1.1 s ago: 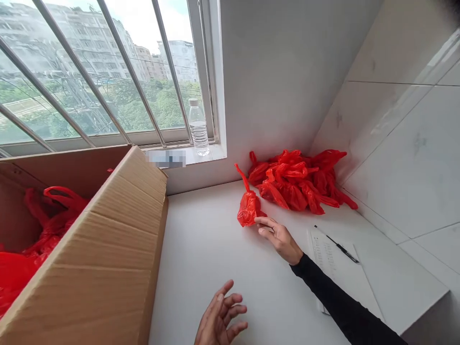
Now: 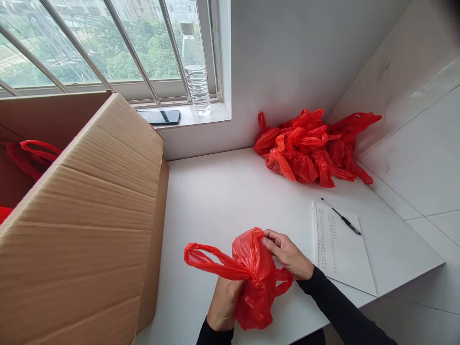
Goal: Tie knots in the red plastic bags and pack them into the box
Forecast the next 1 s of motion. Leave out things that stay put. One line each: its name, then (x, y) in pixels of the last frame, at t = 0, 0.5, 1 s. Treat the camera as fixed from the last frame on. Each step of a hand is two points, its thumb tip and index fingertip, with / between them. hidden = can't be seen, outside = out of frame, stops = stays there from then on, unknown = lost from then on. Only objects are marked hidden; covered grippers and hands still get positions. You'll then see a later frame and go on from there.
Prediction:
left hand: (253, 270)/(253, 263) (254, 272)/(250, 265) (241, 266)/(242, 263)
right hand: (262, 239)/(256, 243) (259, 249)/(252, 251) (256, 247)/(246, 248)

